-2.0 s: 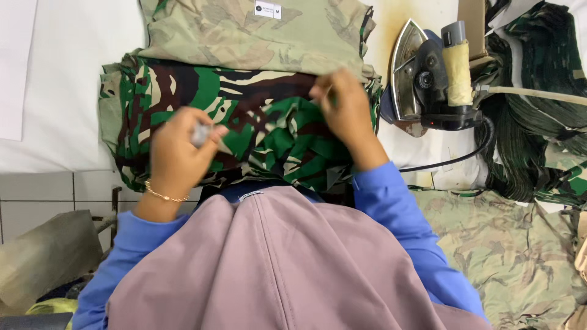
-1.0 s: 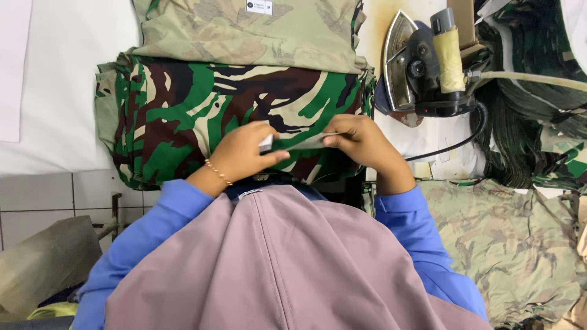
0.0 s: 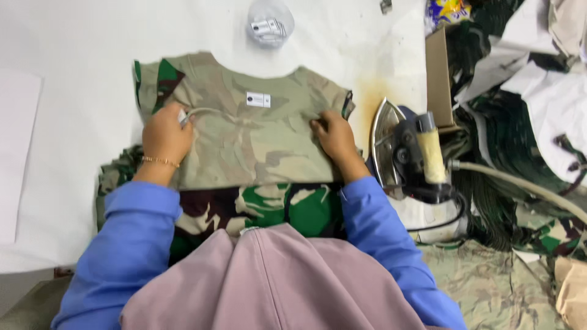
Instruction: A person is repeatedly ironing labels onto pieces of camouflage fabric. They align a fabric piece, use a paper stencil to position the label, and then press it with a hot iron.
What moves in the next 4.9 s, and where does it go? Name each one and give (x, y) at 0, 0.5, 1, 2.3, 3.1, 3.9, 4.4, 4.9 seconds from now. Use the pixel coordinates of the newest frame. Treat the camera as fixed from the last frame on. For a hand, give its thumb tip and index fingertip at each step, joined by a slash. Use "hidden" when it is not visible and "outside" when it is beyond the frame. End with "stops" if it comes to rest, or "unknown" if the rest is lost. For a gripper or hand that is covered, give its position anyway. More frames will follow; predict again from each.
stack of white labels: (182, 117) (184, 64) (228, 122) (243, 164) (215, 121) (241, 98) (240, 97) (217, 91)
camouflage fabric piece: (257, 147) (254, 119) (251, 116) stops
white size label: hidden hidden hidden hidden (268, 110) (258, 98) stops
left hand: (192, 120)/(185, 122) (189, 69)/(180, 68) (223, 132)/(225, 120) (242, 163)/(263, 143) (235, 127)/(227, 124) (248, 108)/(247, 92) (246, 107)/(246, 91) (230, 100)/(226, 77)
right hand: (314, 127)/(318, 122) (316, 83)/(320, 83) (280, 128)/(278, 116) (260, 170)/(259, 153) (278, 113)/(280, 108) (261, 108)/(264, 88) (262, 105)/(264, 88) (283, 112)/(287, 92)

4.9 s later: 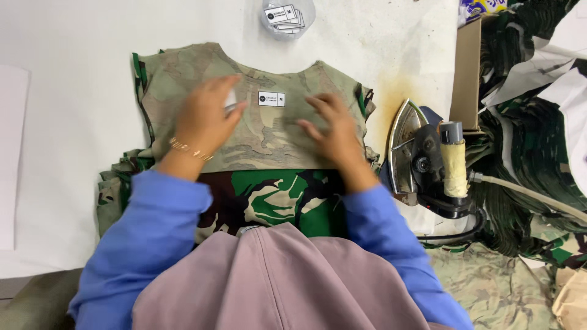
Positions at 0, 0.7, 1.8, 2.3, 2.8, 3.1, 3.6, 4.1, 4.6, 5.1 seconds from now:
steam iron with taped handle: (429, 160) (420, 168) (419, 140) (432, 169) stops
stack of white labels: (229, 99) (142, 194) (164, 230) (272, 220) (263, 246) (262, 255) (257, 254) (227, 269) (304, 255) (298, 264)
camouflage fabric piece: (268, 198) (268, 198) (268, 198) (268, 198) (257, 213) (263, 214) (269, 220) (260, 225) (270, 222) (269, 224)
left hand: (243, 110)/(239, 83) (167, 192)/(163, 172) (178, 224)/(187, 221) (265, 230)/(276, 221) (265, 259)/(259, 253) (271, 260)/(253, 265) (253, 260)/(257, 254) (223, 281)/(228, 274) (309, 277)/(308, 257) (301, 275)/(298, 273)
right hand: (300, 123)/(306, 101) (438, 162)/(451, 148) (415, 113)/(440, 121) (330, 233)/(330, 224) (300, 250)/(304, 250) (303, 259)/(305, 254) (314, 261)/(316, 257) (357, 273)/(353, 270) (349, 286)/(354, 284) (325, 287)/(326, 283)

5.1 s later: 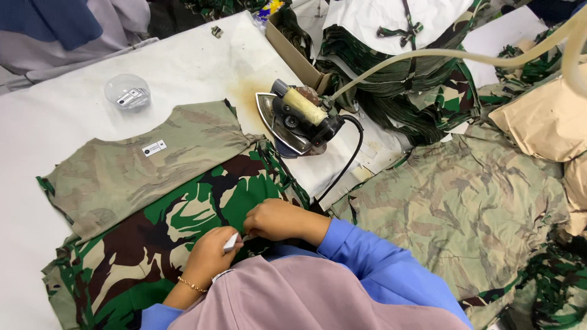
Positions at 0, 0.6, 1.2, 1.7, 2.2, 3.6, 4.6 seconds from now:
stack of white labels: (231, 242) (215, 236) (129, 280) (191, 230) (57, 284) (124, 163) (126, 165)
camouflage fabric piece: (183, 225) (170, 233) (169, 226) (153, 223) (159, 215) (141, 160) (146, 163)
left hand: (241, 249)/(236, 249) (237, 249)/(229, 240) (139, 286)/(135, 279) (208, 236)/(190, 231) (72, 287)/(80, 277) (111, 172)/(117, 163) (148, 175)/(124, 147)
right hand: (251, 239)/(252, 237) (245, 236)/(247, 225) (249, 216)/(243, 194) (221, 191)/(222, 195) (250, 162)/(250, 164) (161, 148)/(154, 144) (157, 170)/(141, 144)

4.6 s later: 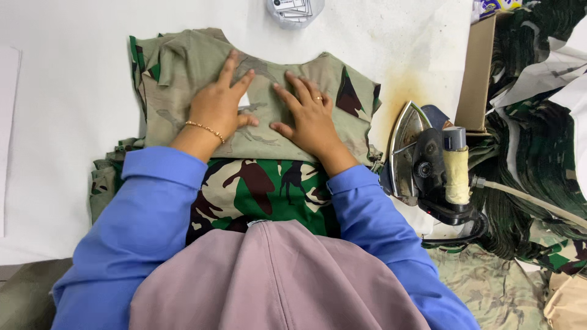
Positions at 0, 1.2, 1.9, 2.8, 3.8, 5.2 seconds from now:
steam iron with taped handle: (431, 165) (431, 165) (431, 165) (431, 165) (431, 165) (417, 161)
stack of white labels: (243, 100) (241, 104) (240, 105) (258, 231) (251, 89) (96, 211)
left hand: (257, 128)/(253, 75) (258, 128)/(250, 81) (258, 129)/(249, 83) (259, 201)/(283, 196) (259, 106)/(258, 84) (92, 203)/(106, 175)
right hand: (271, 132)/(275, 90) (335, 81)/(341, 64) (346, 122)/(364, 99) (260, 243)/(268, 232) (280, 103)/(284, 86) (442, 155)/(446, 153)

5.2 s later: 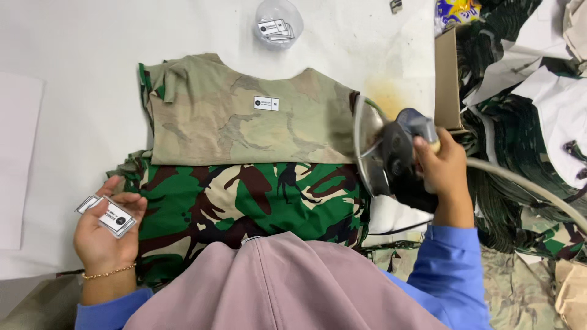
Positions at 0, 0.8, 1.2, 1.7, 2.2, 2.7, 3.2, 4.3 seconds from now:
steam iron with taped handle: (399, 156) (337, 122) (411, 159) stops
stack of white labels: (108, 215) (142, 215) (131, 237) (224, 243) (247, 233) (185, 217) (164, 210) (182, 61)
camouflage fabric piece: (257, 202) (257, 202) (257, 202) (256, 195) (257, 197) (255, 181) (250, 179) (261, 125)
left hand: (106, 207)/(118, 184) (136, 200)/(154, 207) (136, 227)/(140, 231) (245, 244)/(249, 244) (250, 249)/(246, 235) (194, 232)/(199, 220) (175, 218)/(170, 209) (192, 69)/(182, 60)
right hand: (417, 144)/(421, 143) (320, 100)/(347, 108) (422, 137)/(433, 148) (275, 255)/(278, 249) (274, 249)/(272, 243) (333, 218)/(328, 201) (333, 196)/(327, 188) (326, 97)/(335, 89)

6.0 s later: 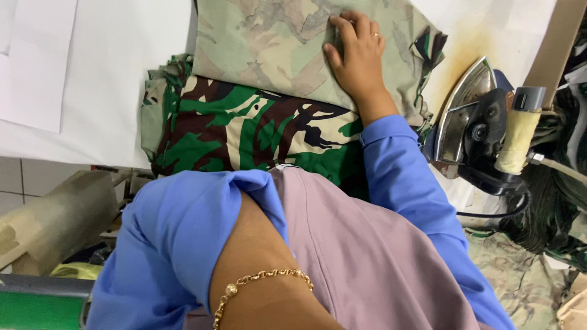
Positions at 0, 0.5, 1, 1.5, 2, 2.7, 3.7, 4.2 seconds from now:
stack of white labels: hidden hidden (352, 142) (306, 28) stops
camouflage fabric piece: (298, 50) (303, 50) (307, 39) (315, 52) (323, 51) stops
right hand: (326, 54)/(331, 25) (328, 55)/(337, 21) (333, 45)/(339, 8) (337, 49)/(346, 11) (372, 39)/(383, 6) (390, 15)/(398, 7) outside outside

